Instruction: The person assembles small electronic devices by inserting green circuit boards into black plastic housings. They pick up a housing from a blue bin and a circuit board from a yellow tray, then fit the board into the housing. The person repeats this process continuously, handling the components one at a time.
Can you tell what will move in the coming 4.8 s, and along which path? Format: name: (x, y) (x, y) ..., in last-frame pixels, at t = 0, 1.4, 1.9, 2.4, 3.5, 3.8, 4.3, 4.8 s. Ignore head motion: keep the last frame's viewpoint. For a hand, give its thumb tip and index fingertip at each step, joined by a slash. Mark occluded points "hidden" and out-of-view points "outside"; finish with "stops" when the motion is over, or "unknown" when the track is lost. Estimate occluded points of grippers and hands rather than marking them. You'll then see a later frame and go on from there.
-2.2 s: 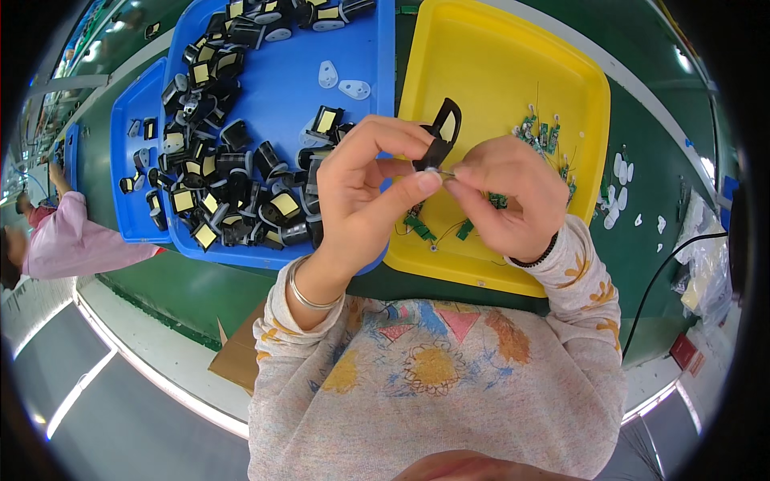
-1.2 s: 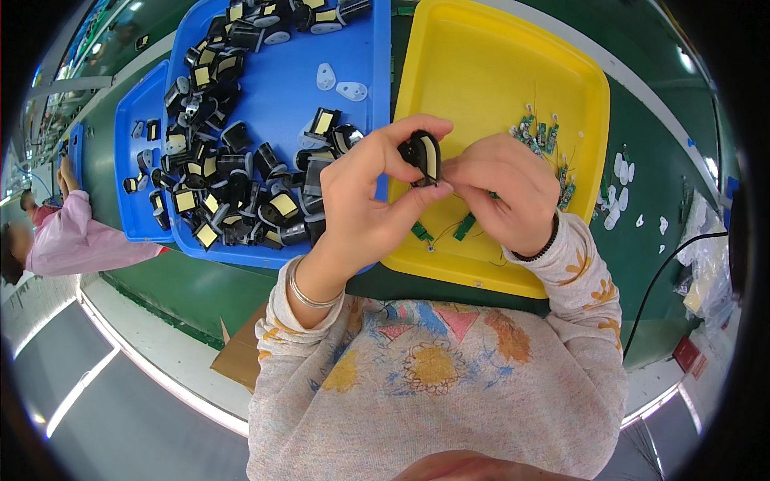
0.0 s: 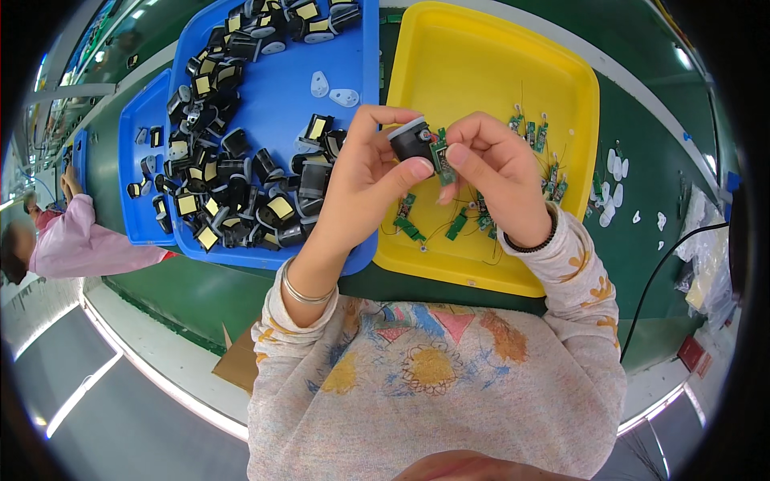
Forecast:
black plastic housing with grey cap: (411, 141) (420, 136) (410, 124) outside hidden hidden hidden hidden
green circuit board with wires: (442, 158) (422, 159) (431, 142) hidden hidden hidden hidden hidden
black plastic housing with grey cap: (316, 130) (316, 130) (316, 130) hidden (406, 120) (403, 122) (405, 124) (417, 144)
green circuit board with wires: (408, 228) (408, 228) (408, 228) (408, 228) (436, 147) (433, 152) (423, 159) (419, 177)
left hand: (430, 165)/(412, 121) (414, 169)/(417, 114) (413, 153)/(407, 109) (344, 120)/(329, 125) (412, 156)/(403, 133) (412, 162)/(397, 135) (407, 163)/(398, 139) (404, 174)/(404, 158)
right hand: (451, 153)/(442, 151) (434, 173)/(443, 163) (440, 154)/(439, 141) outside (456, 155)/(455, 143) (462, 163)/(450, 151) (468, 184)/(448, 163) (462, 201)/(442, 179)

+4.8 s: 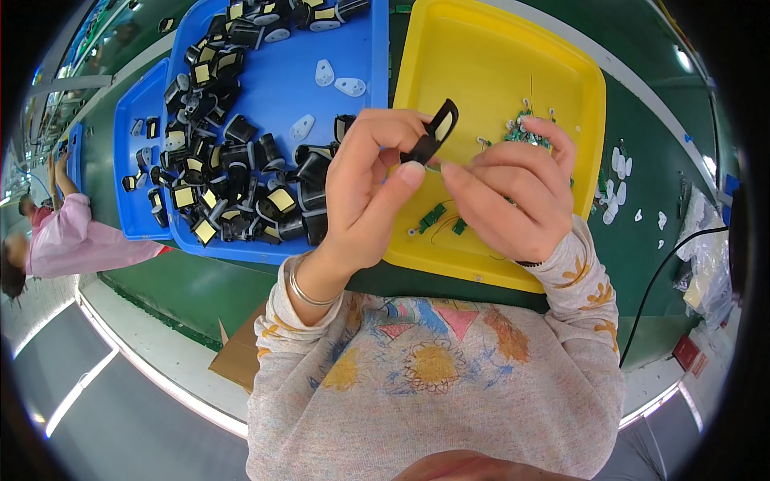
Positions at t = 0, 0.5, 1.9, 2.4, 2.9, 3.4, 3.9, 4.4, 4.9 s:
black plastic housing with grey cap: (432, 135) (436, 131) (434, 135) (440, 137) (436, 137) (419, 122) hidden hidden hidden
green circuit board with wires: (436, 168) (450, 163) (468, 149) (458, 158) (448, 164) (438, 146) hidden hidden hidden
black plastic housing with grey cap: (344, 127) (344, 127) (344, 127) (344, 127) (344, 127) (344, 127) (344, 127) (338, 129) (443, 129)
green circuit board with wires: (431, 218) (431, 218) (431, 218) (431, 218) (431, 218) (431, 218) (431, 218) (438, 205) (451, 183)
left hand: (418, 165)/(418, 148) (429, 172)/(424, 143) (443, 160)/(417, 112) (439, 165)/(424, 116) (436, 168)/(432, 112) (412, 146)/(400, 106) (347, 124)/(329, 130) (351, 132)/(324, 133) (429, 155)/(425, 131)
right hand: (474, 194)/(457, 171) (463, 172)/(463, 160) (470, 155)/(469, 144) (458, 170)/(458, 167) (451, 174)/(463, 170) (451, 155)/(457, 148) outside (433, 236)/(425, 217) (458, 183)/(461, 179)

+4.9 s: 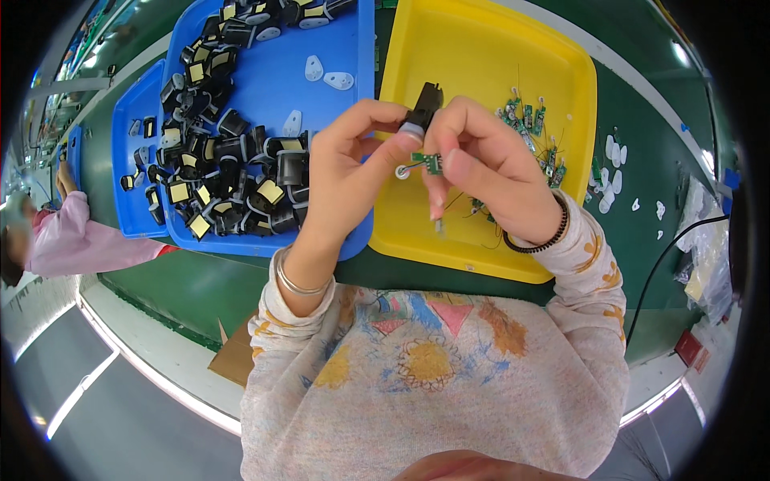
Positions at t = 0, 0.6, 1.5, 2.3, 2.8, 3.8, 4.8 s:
black plastic housing with grey cap: (422, 111) (428, 100) (428, 107) (410, 108) (414, 115) (419, 114) (468, 38)
green circuit board with wires: (431, 162) (457, 124) (451, 142) (443, 134) (435, 127) (434, 130) (480, 60)
left hand: (413, 141)/(410, 118) (419, 143)/(415, 111) (419, 141)/(419, 122) (414, 140)/(394, 97) (418, 136)/(400, 97) (423, 145)/(401, 94) (312, 97)/(296, 83)
right hand: (439, 164)/(444, 160) (446, 139)/(456, 122) (443, 148)/(457, 136) (444, 145)/(435, 125) (448, 140)/(441, 129) (443, 141)/(436, 144) (480, 75)/(479, 65)

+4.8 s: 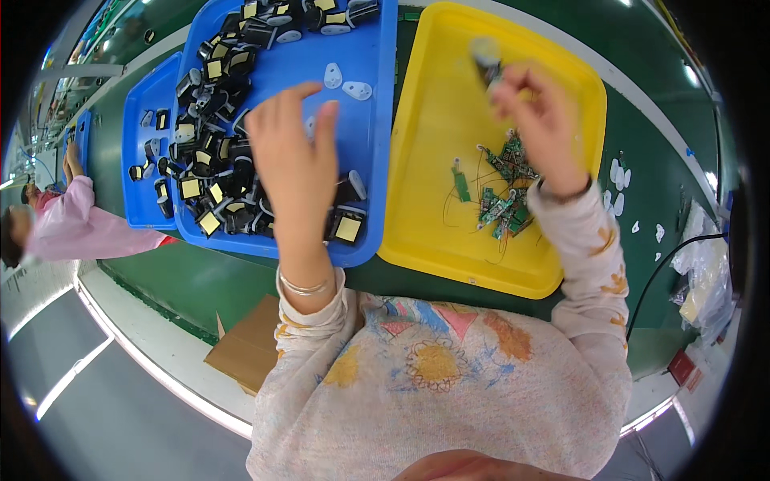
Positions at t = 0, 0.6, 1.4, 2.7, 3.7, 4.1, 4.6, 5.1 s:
black plastic housing with grey cap: (486, 60) (520, 2) hidden hidden hidden hidden hidden hidden
black plastic housing with grey cap: hidden hidden (442, 107) (445, 120) (447, 123) (453, 139) (443, 142) (427, 155)
green circuit board with wires: (461, 184) (461, 184) (517, 119) (480, 150) (463, 157) (456, 175) hidden hidden
left hand: (329, 107)/(314, 91) (335, 164)/(314, 158) (428, 132)/(423, 111) (450, 163)/(438, 133) (444, 162)/(437, 135) (442, 173)/(437, 152) (458, 189)/(425, 155) (454, 192)/(414, 181)
right hand: (494, 96)/(493, 86) (496, 3)/outside (505, 132)/(519, 137) (473, 151)/(479, 138) (468, 165)/(475, 156) (463, 178)/(466, 170) (459, 176)/(462, 165) (464, 182)/(459, 171)

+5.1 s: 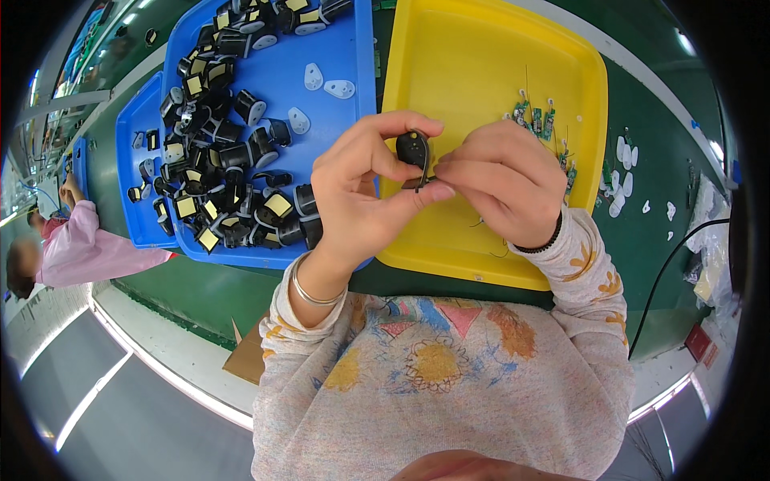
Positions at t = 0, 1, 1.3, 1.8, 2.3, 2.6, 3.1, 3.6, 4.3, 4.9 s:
black plastic housing with grey cap: (414, 154) (420, 139) (421, 140) (422, 137) (430, 126) (429, 130) (426, 128) (430, 123) outside hidden
green circuit board with wires: hidden (453, 144) (451, 141) (448, 145) (446, 145) (441, 154) (437, 152) (448, 147) hidden hidden
black plastic housing with grey cap: (278, 131) (278, 131) (278, 131) (278, 131) (278, 131) (278, 131) (278, 131) (278, 131) (318, 115) (369, 100)
left hand: (449, 190)/(403, 182) (418, 143)/(401, 109) (415, 138)/(405, 115) (422, 143)/(409, 111) (439, 157)/(431, 104) (435, 163)/(431, 100) (430, 159)/(427, 96) (430, 157)/(428, 98) (292, 116)/(262, 125) (381, 121)/(358, 96)
right hand: (459, 178)/(451, 168) (463, 150)/(456, 136) (462, 147)/(457, 136) (460, 156)/(457, 141) (454, 167)/(460, 159) (452, 167)/(465, 159) (450, 165)/(463, 158) (453, 167)/(461, 159) outside (490, 154)/(497, 134)

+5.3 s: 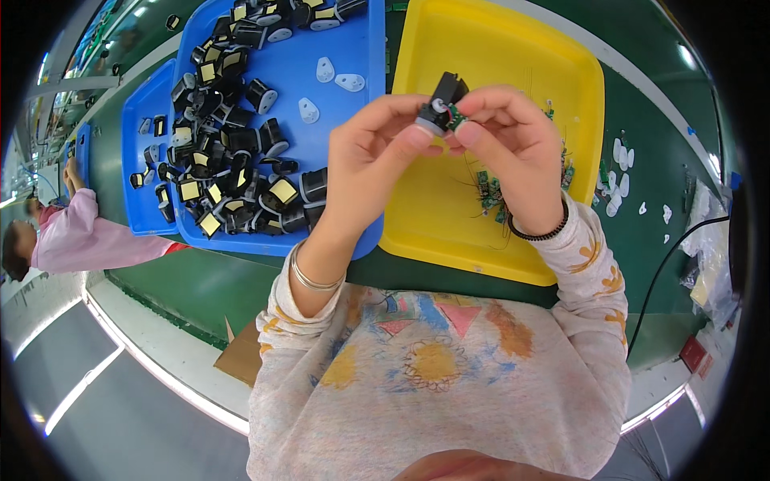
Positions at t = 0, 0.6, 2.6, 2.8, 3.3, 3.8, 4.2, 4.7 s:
black plastic housing with grey cap: (442, 103) (436, 101) (433, 121) (437, 120) (435, 119) (436, 115) (435, 115) (398, 78)
green circuit board with wires: (456, 118) (456, 133) (457, 131) (460, 131) (452, 139) (445, 145) (445, 147) (418, 97)
left hand: (434, 135)/(432, 100) (436, 143)/(427, 108) (436, 139)/(412, 98) (443, 144)/(413, 101) (443, 148)/(413, 104) (439, 153)/(424, 99) (433, 153)/(425, 102) (398, 106)/(380, 64)
right hand: (458, 138)/(457, 107) (465, 139)/(472, 129) (468, 139)/(462, 128) (472, 136)/(468, 126) (465, 146)/(456, 138) (457, 158)/(464, 150) (456, 159)/(465, 149) (436, 107)/(440, 104)

